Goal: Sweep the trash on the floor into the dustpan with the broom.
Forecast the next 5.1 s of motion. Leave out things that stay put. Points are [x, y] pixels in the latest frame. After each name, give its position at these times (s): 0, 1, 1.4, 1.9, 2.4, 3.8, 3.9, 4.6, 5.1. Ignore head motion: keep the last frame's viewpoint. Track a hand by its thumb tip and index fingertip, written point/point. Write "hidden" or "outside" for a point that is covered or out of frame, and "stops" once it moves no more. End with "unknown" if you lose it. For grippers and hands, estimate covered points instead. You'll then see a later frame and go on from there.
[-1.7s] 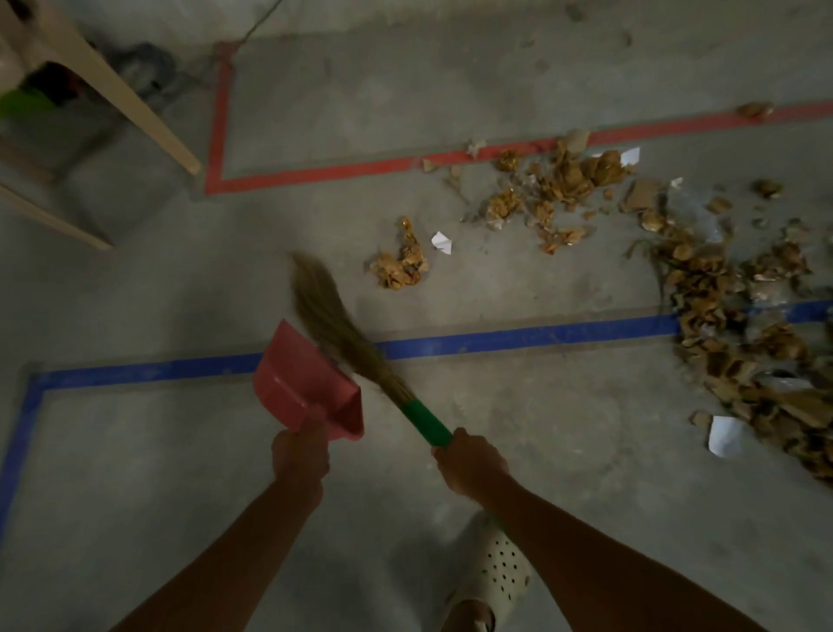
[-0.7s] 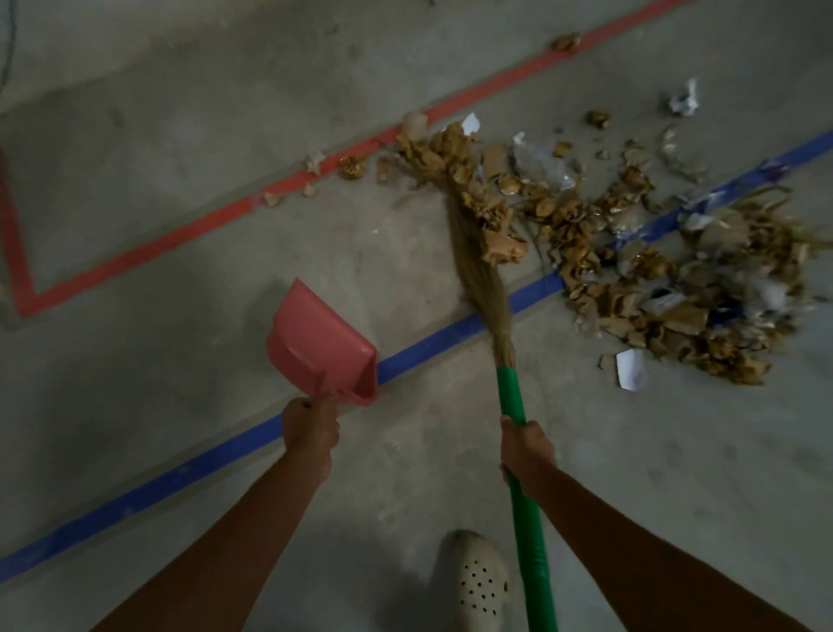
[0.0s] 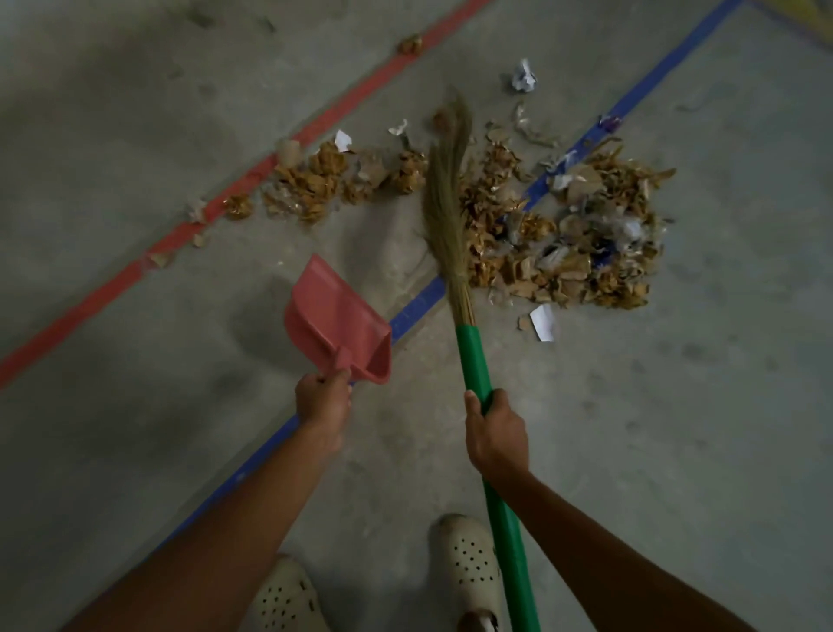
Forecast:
grass broom with green handle: [467, 332] [215, 391] [208, 349] [332, 323] [419, 337] [388, 306] [362, 294] [182, 209] [267, 187]
pink plastic dustpan: [337, 324] [94, 424] [103, 394] [178, 348] [257, 335] [220, 283] [188, 279] [80, 177] [147, 129]
pile of paper and cardboard scraps: [553, 228] [553, 228] [553, 228] [519, 221] [537, 225] [549, 223] stops
left hand: [347, 360]/[346, 383] [112, 435]/[139, 461] [114, 420]/[119, 441] [186, 380]/[185, 398] [259, 361]/[261, 385] [224, 308]/[226, 345] [193, 303]/[195, 341] [97, 197]/[95, 222] [150, 145]/[147, 165]
right hand: [469, 391]/[476, 407] [255, 416]/[274, 402] [226, 383]/[246, 383] [323, 366]/[335, 375] [403, 380]/[410, 394] [380, 371]/[391, 384] [355, 362]/[367, 376] [202, 251]/[228, 258] [263, 218]/[275, 234]

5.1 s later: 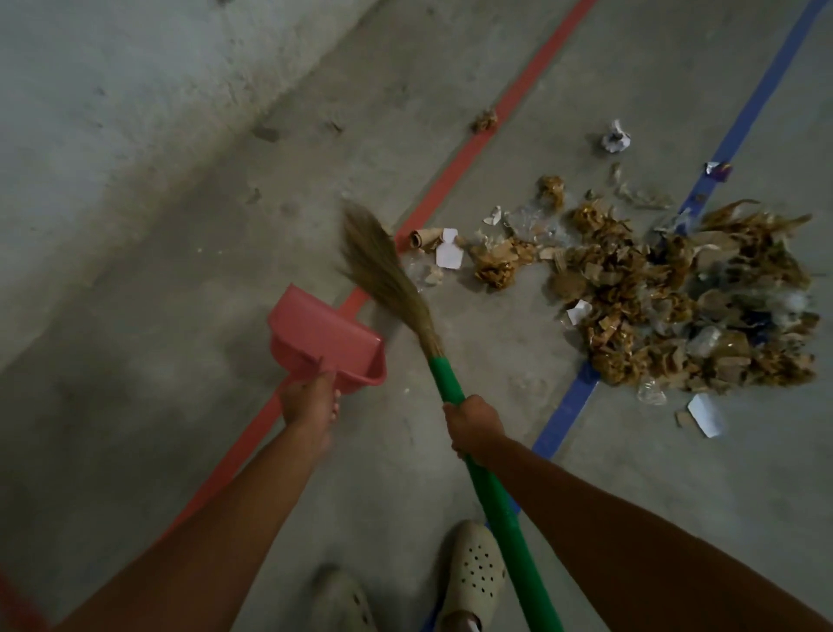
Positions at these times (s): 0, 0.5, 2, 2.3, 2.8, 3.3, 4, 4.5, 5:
grass broom with green handle: [439, 364] [554, 377] [574, 350] [442, 332] [498, 326] [378, 234] [312, 164] [387, 195] [465, 229]
pink plastic dustpan: [325, 341] [414, 322] [472, 303] [384, 289] [329, 283] [285, 229] [255, 135] [293, 137] [360, 137]
pile of paper and cardboard scraps: [679, 297] [674, 299] [679, 304] [679, 304] [679, 304] [679, 304] [679, 304] [679, 304] [672, 278]
left hand: [330, 357]/[334, 383] [413, 339]/[409, 362] [468, 322]/[460, 351] [392, 308]/[386, 333] [328, 301]/[319, 323] [288, 248]/[282, 271] [265, 151]/[262, 171] [289, 152]/[281, 169] [353, 152]/[342, 168]
right hand: [448, 404]/[459, 416] [537, 413]/[534, 432] [546, 429]/[560, 435] [450, 394]/[462, 398] [473, 369]/[479, 381] [369, 293]/[385, 303] [316, 196]/[328, 213] [371, 217]/[369, 240] [441, 253]/[426, 265]

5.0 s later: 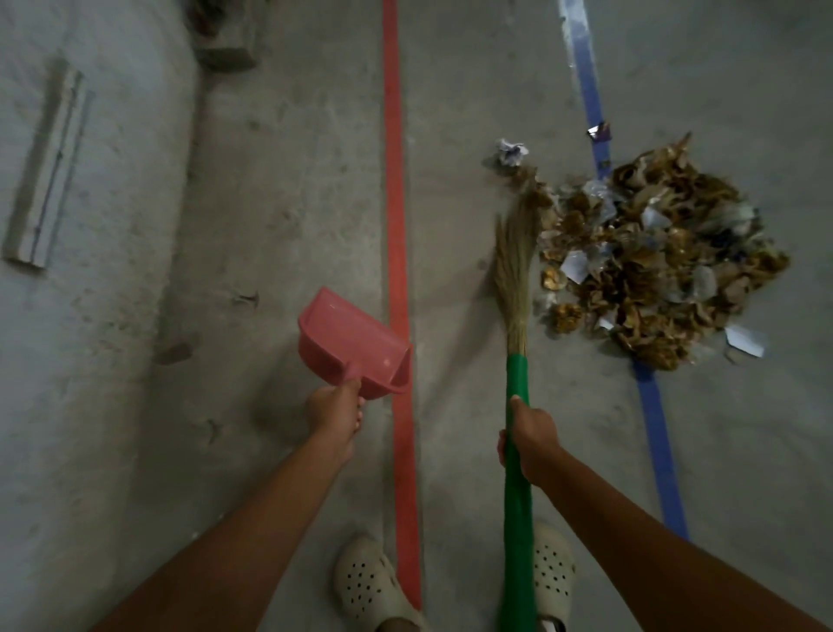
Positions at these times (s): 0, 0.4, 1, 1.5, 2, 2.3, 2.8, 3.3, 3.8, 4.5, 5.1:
grass broom with green handle: [517, 360] [549, 335] [484, 272] [506, 250] [611, 237] [649, 224] [644, 176] [584, 84] [510, 38] [614, 102] [658, 75]
pink plastic dustpan: [354, 345] [389, 311] [366, 240] [411, 224] [499, 177] [544, 164] [542, 140] [511, 55] outside [561, 7] [623, 3]
pile of paper and cardboard scraps: [657, 254] [673, 252] [657, 245] [657, 245] [673, 243] [676, 242] [675, 235] [663, 230] [663, 230] [678, 204] [696, 162]
left hand: [357, 365]/[361, 392] [388, 344]/[389, 362] [363, 271]/[361, 290] [406, 247]/[403, 262] [488, 200]/[484, 210] [525, 193]/[523, 199] [521, 162]/[513, 171] [491, 85]/[484, 86] [462, 26]/[457, 27] [544, 28]/[537, 29] [593, 17]/[584, 16]
right hand: [514, 400]/[507, 420] [542, 398]/[530, 413] [485, 329]/[481, 348] [508, 280]/[507, 299] [597, 266]/[581, 279] [631, 265]/[611, 274] [617, 218]/[594, 226] [564, 125]/[551, 135] [509, 67]/[509, 86] [590, 117]/[578, 133] [617, 90]/[605, 99]

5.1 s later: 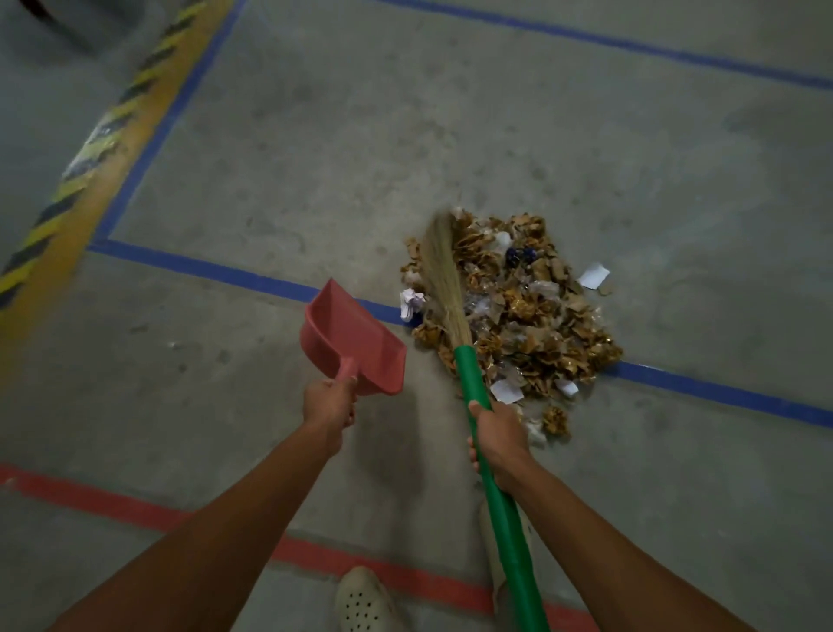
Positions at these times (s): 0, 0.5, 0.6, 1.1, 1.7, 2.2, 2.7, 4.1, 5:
grass broom with green handle: [465, 352] [506, 361] [529, 361] [693, 395] [676, 417] [678, 451] [601, 444] [596, 468] [600, 455]
pink plastic dustpan: [353, 340] [409, 339] [425, 340] [551, 334] [601, 379] [500, 415] [448, 430] [489, 383] [510, 366]
pile of paper and cardboard scraps: [510, 310] [536, 304] [536, 304] [536, 304] [543, 305] [537, 316] [514, 322] [502, 314] [514, 302]
left hand: [352, 373]/[352, 387] [408, 359]/[403, 385] [423, 359]/[414, 386] [539, 352]/[516, 380] [582, 398]/[566, 424] [463, 440]/[450, 454] [409, 456]/[412, 470] [466, 397]/[459, 413] [479, 380]/[470, 399]
right hand: [474, 404]/[472, 413] [514, 420]/[517, 432] [530, 427]/[536, 435] [666, 472]/[670, 463] [690, 496]/[689, 487] [685, 502]/[690, 520] [613, 495]/[628, 510] [626, 538]/[635, 514] [636, 534]/[641, 507]

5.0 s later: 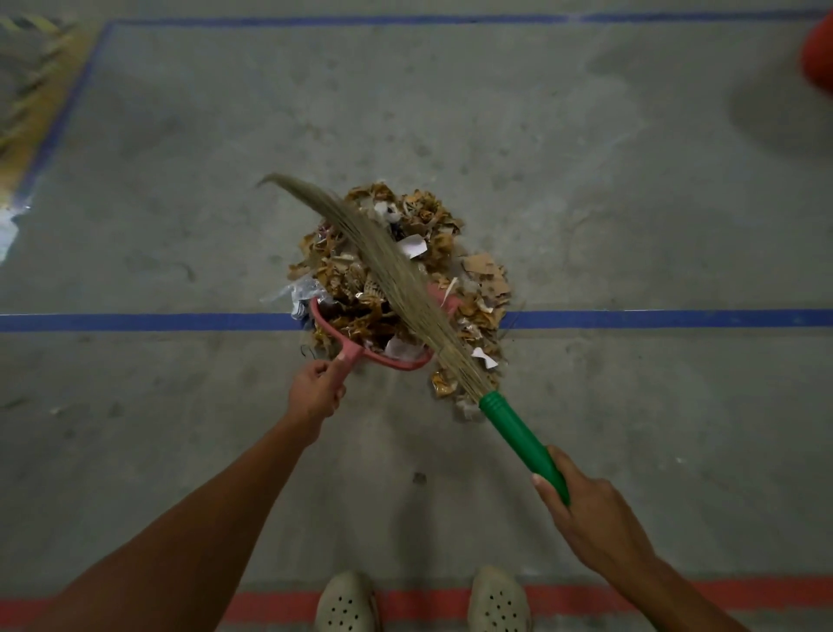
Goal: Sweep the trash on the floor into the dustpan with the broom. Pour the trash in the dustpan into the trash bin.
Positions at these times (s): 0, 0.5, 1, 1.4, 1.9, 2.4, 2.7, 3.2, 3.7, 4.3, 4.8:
grass broom with green handle: [489, 399] [521, 383] [700, 317] hidden hidden hidden hidden outside outside outside outside
pink plastic dustpan: [381, 330] [378, 274] outside hidden hidden hidden outside outside outside outside outside
pile of paper and cardboard scraps: [388, 267] [401, 271] [412, 281] stops
left hand: [347, 352]/[346, 376] [337, 315]/[339, 346] [172, 105]/[139, 195] unknown
right hand: [536, 473]/[544, 443] [588, 492]/[591, 473] outside unknown

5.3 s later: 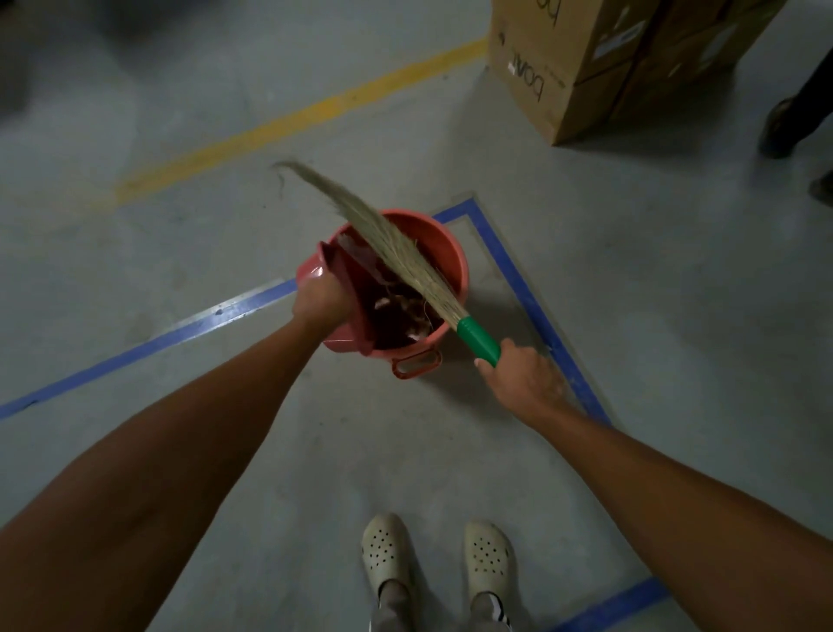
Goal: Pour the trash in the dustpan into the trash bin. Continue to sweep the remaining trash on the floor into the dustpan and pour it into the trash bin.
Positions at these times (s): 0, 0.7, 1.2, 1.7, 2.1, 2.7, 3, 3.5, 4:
grass broom with green handle: [465, 324] [434, 343] [250, 536] outside outside outside outside outside outside
pink plastic dustpan: [338, 297] [294, 305] outside outside hidden outside outside outside outside
left hand: [343, 290]/[335, 281] [283, 323]/[276, 358] outside outside unknown
right hand: [479, 358]/[504, 358] [449, 394]/[481, 396] [297, 616]/[337, 571] outside outside outside outside outside outside

